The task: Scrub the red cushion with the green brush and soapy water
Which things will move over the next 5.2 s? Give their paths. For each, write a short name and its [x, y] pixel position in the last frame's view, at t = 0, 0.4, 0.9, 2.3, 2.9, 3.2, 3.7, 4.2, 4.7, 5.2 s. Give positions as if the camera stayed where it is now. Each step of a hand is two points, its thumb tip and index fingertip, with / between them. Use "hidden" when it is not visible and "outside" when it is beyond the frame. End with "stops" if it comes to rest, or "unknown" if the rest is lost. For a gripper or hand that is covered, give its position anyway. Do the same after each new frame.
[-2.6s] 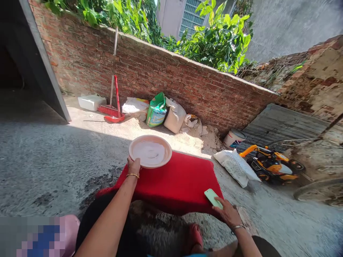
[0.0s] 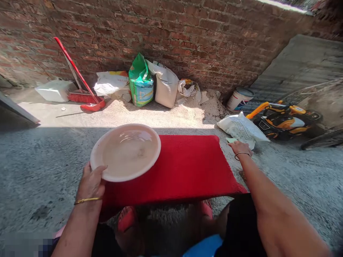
green scrub brush: [233, 141] [218, 147] [216, 152] [191, 155] [212, 145] [174, 163] [223, 154] [173, 156] [222, 146] [172, 135]
left hand: [109, 166]/[100, 155] [111, 164]/[99, 151] [112, 164]/[102, 154] [155, 149]/[155, 153] [154, 163]/[156, 153] [156, 161]/[156, 157] [153, 162]/[155, 159] stops
right hand: [225, 139]/[229, 140] [216, 153]/[219, 147] [217, 161]/[215, 152] [189, 164]/[189, 154] [208, 153]/[211, 146] [176, 171]/[176, 159] [219, 157]/[220, 152] [174, 163]/[174, 154] [216, 149]/[220, 145] [171, 140]/[174, 134]

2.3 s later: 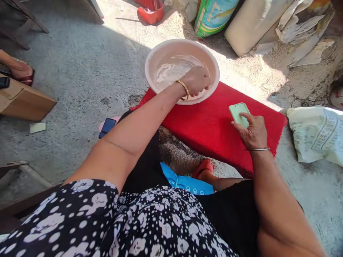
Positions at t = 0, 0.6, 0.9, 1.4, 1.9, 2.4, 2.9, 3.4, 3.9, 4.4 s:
green scrub brush: [241, 116] [279, 120] [214, 114] [279, 138] [217, 106] [288, 128] [230, 83] [275, 117] [271, 138] [214, 108]
left hand: [210, 83]/[203, 90] [199, 100]/[205, 91] [202, 99]/[201, 96] [198, 98]/[199, 98] stops
right hand: [230, 123]/[236, 115] [263, 125]/[274, 120] [212, 122]/[218, 112] [271, 137]/[275, 134] [214, 114]/[218, 106] [276, 127]/[284, 127] [225, 88]/[232, 84] [271, 122]/[278, 126] [263, 146]/[269, 139] [210, 116]/[216, 108]

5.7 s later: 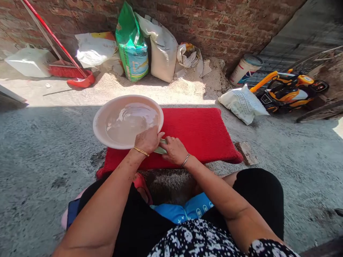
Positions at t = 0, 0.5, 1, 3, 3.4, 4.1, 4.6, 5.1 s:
green scrub brush: [161, 148] [236, 142] [181, 153] [230, 143] [184, 143] [234, 139] [227, 135] [222, 123]
left hand: [162, 134]/[157, 133] [159, 136]/[156, 134] [159, 136]/[156, 134] [151, 137]/[151, 139] [156, 141]/[155, 131] [155, 138]/[154, 130] stops
right hand: [163, 154]/[159, 143] [228, 146]/[231, 139] [183, 162]/[180, 151] [229, 149]/[229, 143] [186, 151]/[184, 141] [233, 145]/[233, 138] [227, 141]/[226, 134] [221, 128]/[221, 123]

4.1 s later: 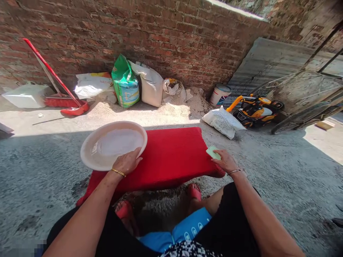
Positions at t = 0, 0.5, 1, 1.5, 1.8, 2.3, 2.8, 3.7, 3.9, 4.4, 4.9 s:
green scrub brush: [214, 153] [208, 150] [203, 140] [177, 130] [152, 130] [201, 129] [180, 134] [175, 132] [211, 135] [152, 152] [225, 150]
right hand: [213, 159]/[213, 152] [208, 155]/[207, 149] [202, 144]/[202, 140] [175, 134]/[176, 130] [150, 134]/[151, 130] [199, 131]/[202, 129] [180, 140]/[180, 135] [176, 138]/[175, 133] [208, 137]/[210, 136] [156, 158]/[151, 152] [221, 152]/[225, 150]

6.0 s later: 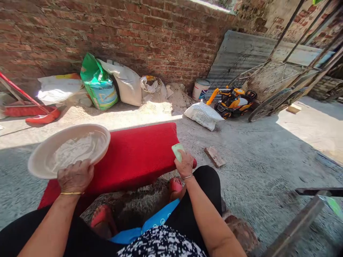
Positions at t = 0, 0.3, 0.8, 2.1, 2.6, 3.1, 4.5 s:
green scrub brush: [179, 152] [182, 151] [178, 150] [157, 160] [123, 166] [171, 152] [107, 177]
left hand: [90, 165]/[90, 165] [91, 164]/[89, 164] [93, 166]/[91, 165] [87, 172]/[88, 170] [86, 173]/[89, 170] [87, 174]/[89, 170] [64, 180]/[72, 172]
right hand: [177, 159]/[178, 150] [182, 155]/[182, 149] [175, 156]/[176, 149] [157, 167]/[156, 160] [128, 171]/[124, 164] [167, 157]/[170, 153] [113, 184]/[111, 176]

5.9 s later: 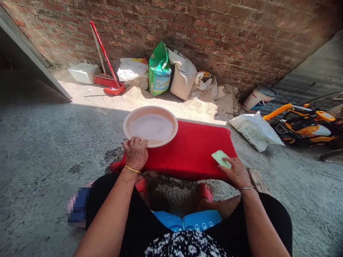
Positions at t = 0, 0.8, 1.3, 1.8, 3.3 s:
green scrub brush: [222, 159] [231, 158] [164, 170] [254, 179] [240, 157]
left hand: [144, 147]/[148, 143] [144, 147]/[147, 142] [146, 147]/[149, 142] [146, 147]/[149, 142] [159, 146]/[159, 141]
right hand: [219, 166]/[220, 160] [228, 163]/[233, 159] [170, 179]/[168, 168] [250, 183]/[253, 178] [234, 157]/[238, 156]

